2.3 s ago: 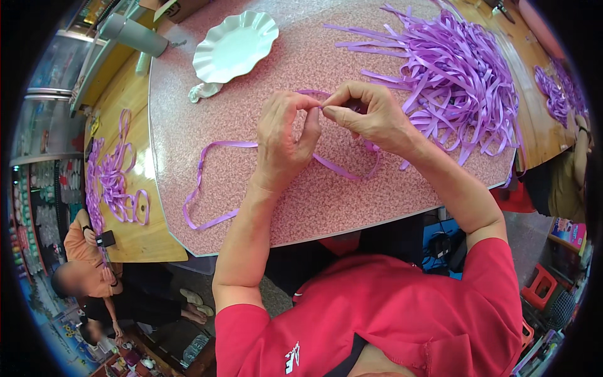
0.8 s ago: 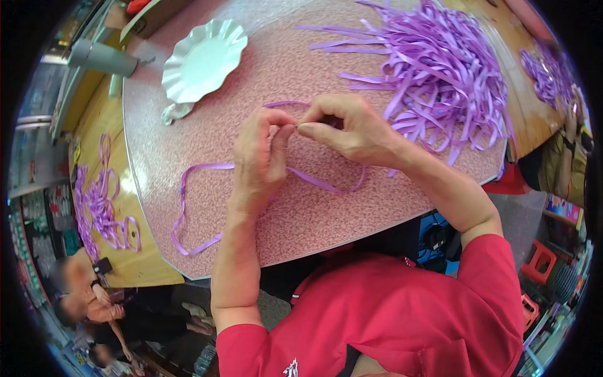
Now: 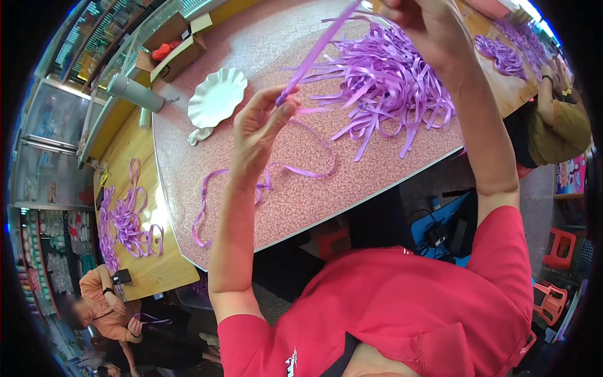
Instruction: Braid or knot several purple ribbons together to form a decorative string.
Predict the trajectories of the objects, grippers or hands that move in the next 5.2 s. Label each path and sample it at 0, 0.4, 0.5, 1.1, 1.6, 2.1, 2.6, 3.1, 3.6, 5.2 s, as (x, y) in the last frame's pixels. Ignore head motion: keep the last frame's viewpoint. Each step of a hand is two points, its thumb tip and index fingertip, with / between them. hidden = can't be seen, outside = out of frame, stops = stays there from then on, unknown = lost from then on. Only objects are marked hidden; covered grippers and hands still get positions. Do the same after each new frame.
purple ribbon strand: (318, 49) (334, 91) (328, 96) (280, 136) (272, 149) (269, 148) (270, 141) (280, 138) (291, 131) (278, 136)
left hand: (295, 107)/(298, 90) (246, 155)/(249, 152) (238, 160)/(240, 156) (268, 140)/(272, 141) (263, 149)/(267, 152) (262, 151)/(267, 155) (266, 148)/(265, 143) (274, 148)/(268, 144) (246, 117)/(225, 103) (272, 145)/(274, 130)
right hand: outside (453, 34)/(445, 31) (457, 39)/(450, 36) (277, 142)/(272, 131) (276, 142)/(271, 128) (271, 152)/(266, 147) (274, 142)/(273, 139) (281, 143)/(279, 141) (281, 135)/(282, 133) (277, 139)/(275, 144)

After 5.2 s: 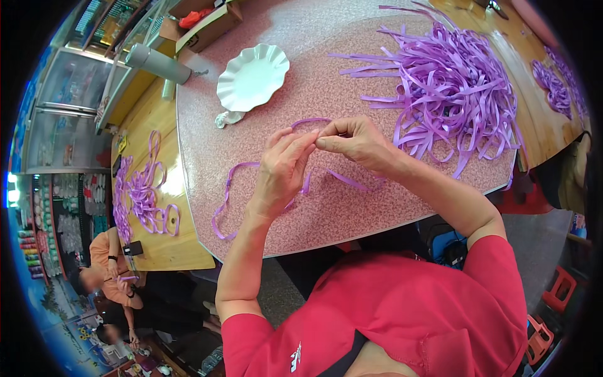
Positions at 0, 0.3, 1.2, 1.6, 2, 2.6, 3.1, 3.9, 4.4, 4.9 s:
left hand: (313, 147)/(317, 131) (307, 140)/(307, 133) (307, 148)/(306, 144) (312, 150)/(314, 145) (318, 153)/(319, 146) (302, 137)/(306, 137) (313, 144)/(311, 138) (321, 144)/(314, 140) (318, 144)/(313, 143) (314, 144)/(313, 145)
right hand: (320, 142)/(316, 145) (319, 138)/(317, 136) (317, 136)/(315, 138) (314, 135)/(325, 147) (318, 136)/(322, 146) (323, 139)/(318, 135) (326, 142)/(321, 133) (328, 139)/(326, 138) (329, 140)/(330, 140) (324, 147)/(329, 145)

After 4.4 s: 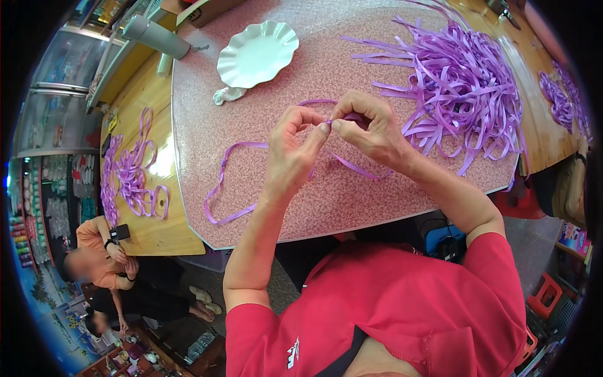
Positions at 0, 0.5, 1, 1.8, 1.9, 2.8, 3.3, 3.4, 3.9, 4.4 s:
left hand: (326, 127)/(321, 125) (322, 126)/(321, 127) (327, 123)/(321, 115) (322, 125)/(319, 115) (322, 123)/(320, 114) (323, 127)/(315, 121) (325, 129)/(318, 123) (325, 129)/(318, 123) (323, 130)/(318, 117) (312, 122)/(309, 118)
right hand: (338, 124)/(340, 123) (334, 130)/(338, 129) (336, 113)/(334, 120) (331, 114)/(328, 120) (332, 111)/(328, 118) (333, 124)/(333, 116) (335, 125)/(334, 118) (334, 126)/(334, 118) (328, 125)/(329, 116) (318, 119)/(320, 116)

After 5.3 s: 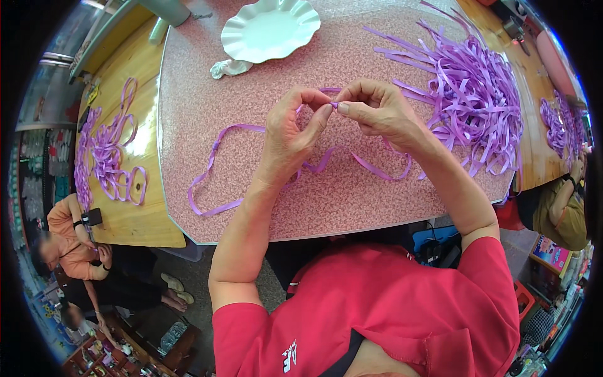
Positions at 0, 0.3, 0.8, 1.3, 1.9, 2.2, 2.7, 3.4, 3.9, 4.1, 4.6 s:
left hand: (330, 110)/(326, 102) (332, 112)/(327, 106) (331, 113)/(326, 107) (332, 115)/(326, 109) (331, 115)/(326, 111) (331, 118)/(328, 112) (331, 117)/(329, 111) (331, 117)/(327, 109) (329, 115)/(329, 108) (310, 101)/(308, 93) (331, 115)/(326, 106)
right hand: (340, 106)/(336, 104) (340, 109)/(337, 102) (349, 106)/(343, 103) (347, 115)/(342, 112) (342, 117)/(338, 117) (340, 118)/(337, 116) (342, 118)/(339, 115) (343, 111)/(341, 110) (343, 111)/(343, 115) (352, 99)/(352, 104) (345, 109)/(348, 109)

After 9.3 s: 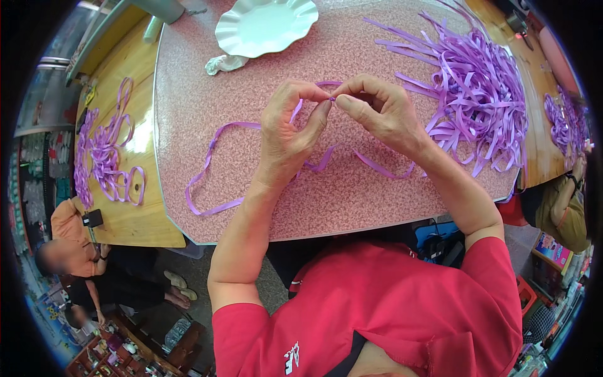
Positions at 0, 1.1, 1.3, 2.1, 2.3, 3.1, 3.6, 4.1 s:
purple ribbon strand: (333, 98) (325, 107) (324, 108) (327, 102) (333, 77) (321, 93) (363, 145) (348, 127)
left hand: (328, 104)/(324, 97) (318, 113)/(323, 103) (317, 113)/(321, 104) (271, 88)/(274, 87) (192, 87)/(198, 83) (156, 136)/(154, 127) (374, 155)/(386, 126) (307, 132)/(310, 122)
right hand: (341, 103)/(338, 100) (333, 112)/(333, 106) (332, 116)/(332, 108) (335, 116)/(330, 104) (378, 96)/(376, 94) (439, 103)/(422, 86) (387, 140)/(373, 152) (399, 135)/(396, 147)

